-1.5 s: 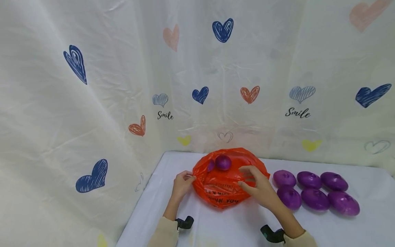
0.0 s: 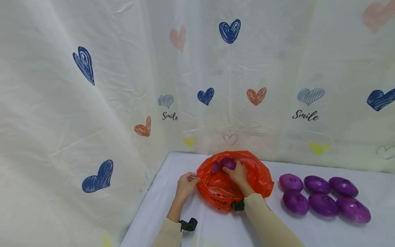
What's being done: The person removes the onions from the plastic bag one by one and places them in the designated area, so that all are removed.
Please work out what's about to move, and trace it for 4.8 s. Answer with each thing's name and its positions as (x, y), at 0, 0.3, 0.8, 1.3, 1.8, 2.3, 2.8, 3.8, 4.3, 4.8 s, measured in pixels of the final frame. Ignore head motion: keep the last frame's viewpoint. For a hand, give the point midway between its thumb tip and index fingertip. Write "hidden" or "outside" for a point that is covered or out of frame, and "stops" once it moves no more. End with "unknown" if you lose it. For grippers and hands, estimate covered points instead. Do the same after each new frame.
purple onion: (228, 164) (227, 163) (228, 165) (230, 169) (232, 171) (237, 176) (270, 186) (315, 216) (311, 226) (310, 226)
right hand: (235, 164) (234, 164) (235, 164) (236, 168) (236, 170) (243, 177) (278, 186) (323, 214) (319, 224) (318, 224)

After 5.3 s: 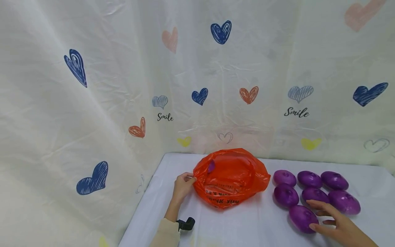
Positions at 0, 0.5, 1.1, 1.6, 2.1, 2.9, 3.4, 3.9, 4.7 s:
right hand: (315, 213) (286, 188) (229, 179) (220, 168) (219, 166) stops

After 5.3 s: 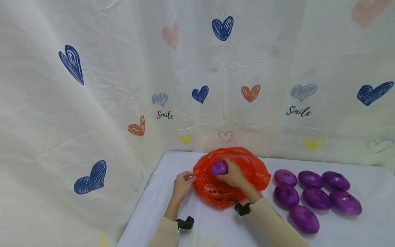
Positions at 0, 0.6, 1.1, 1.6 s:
purple onion: (219, 169) (235, 182) (262, 189) (292, 191)
right hand: (225, 169) (240, 183) (268, 188) (300, 190)

